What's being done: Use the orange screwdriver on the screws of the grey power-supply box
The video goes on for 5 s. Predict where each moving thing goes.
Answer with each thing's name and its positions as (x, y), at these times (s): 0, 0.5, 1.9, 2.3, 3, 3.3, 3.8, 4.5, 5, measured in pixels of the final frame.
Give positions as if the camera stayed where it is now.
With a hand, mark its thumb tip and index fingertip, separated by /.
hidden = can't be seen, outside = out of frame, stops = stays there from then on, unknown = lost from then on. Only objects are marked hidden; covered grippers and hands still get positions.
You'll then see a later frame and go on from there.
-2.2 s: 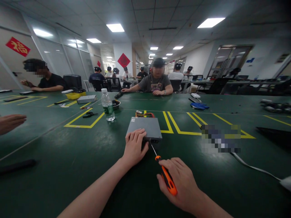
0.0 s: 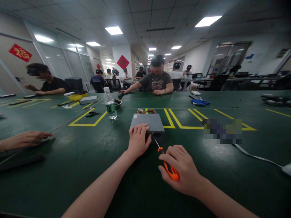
orange and black screwdriver: (165, 159) (164, 159) (166, 160) (163, 161) (175, 161) stops
right hand: (162, 165)/(160, 159) (160, 167)/(159, 161) (164, 166)/(161, 162) (163, 169)/(158, 162) (173, 164)/(169, 159) (172, 163)/(168, 158) (169, 168)/(169, 161) (174, 161)/(171, 153) (171, 162)/(170, 155)

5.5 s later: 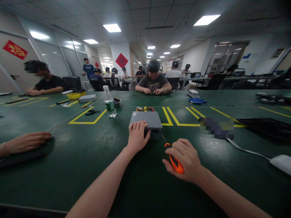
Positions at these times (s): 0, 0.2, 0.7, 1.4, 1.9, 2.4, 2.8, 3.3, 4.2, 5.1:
orange and black screwdriver: (171, 154) (171, 154) (173, 152) (170, 154) (171, 153) (172, 155) (164, 153) (162, 154) (163, 152) (160, 153)
right hand: (167, 159)/(167, 155) (168, 157)/(167, 152) (169, 155)/(169, 151) (167, 158)/(167, 157) (169, 156)/(169, 155) (169, 158)/(167, 156) (163, 158)/(160, 155) (157, 162)/(158, 152) (161, 160)/(159, 156) (158, 156)/(159, 153)

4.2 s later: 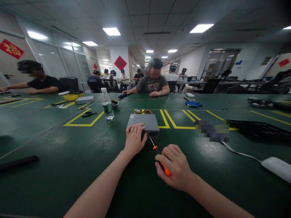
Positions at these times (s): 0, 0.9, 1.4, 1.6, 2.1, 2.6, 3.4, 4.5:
orange and black screwdriver: (159, 156) (156, 157) (156, 156) (154, 159) (154, 159) (156, 158) (155, 159) (168, 155)
right hand: (158, 163)/(156, 160) (154, 159)/(155, 157) (153, 158)/(157, 151) (154, 164)/(150, 157) (152, 163)/(152, 156) (154, 161)/(154, 156) (155, 162)/(151, 156) (166, 157)/(166, 152)

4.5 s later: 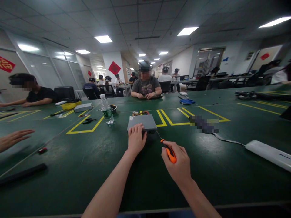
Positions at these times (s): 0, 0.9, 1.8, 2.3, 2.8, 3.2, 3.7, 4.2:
right hand: (164, 149)/(164, 145) (163, 149)/(163, 146) (163, 153)/(162, 147) (163, 153)/(162, 148) (163, 155)/(163, 151) (163, 155)/(163, 154) stops

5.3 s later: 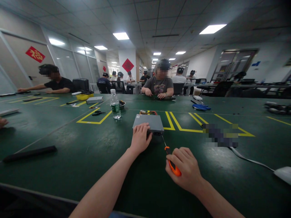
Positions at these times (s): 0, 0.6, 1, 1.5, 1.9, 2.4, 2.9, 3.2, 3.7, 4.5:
orange and black screwdriver: (170, 157) (171, 157) (171, 157) (170, 156) (170, 156) (170, 157) (171, 156) (169, 157) (163, 156) (161, 153)
right hand: (168, 160)/(168, 160) (168, 161)/(168, 159) (169, 161)/(167, 160) (168, 161)/(167, 160) (169, 160)/(168, 159) (168, 161)/(167, 159) (168, 159)/(169, 156) (168, 160)/(166, 159) (162, 160)/(160, 157) (157, 155)/(159, 149)

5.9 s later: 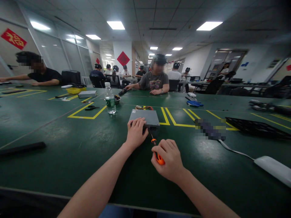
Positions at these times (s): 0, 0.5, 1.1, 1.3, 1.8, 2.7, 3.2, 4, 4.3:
right hand: (154, 153)/(154, 152) (154, 154)/(152, 151) (153, 153)/(152, 150) (154, 150)/(154, 144) (155, 149)/(156, 145) (155, 149)/(155, 142) (154, 149)/(154, 143) (155, 151)/(153, 147) (157, 150)/(156, 148)

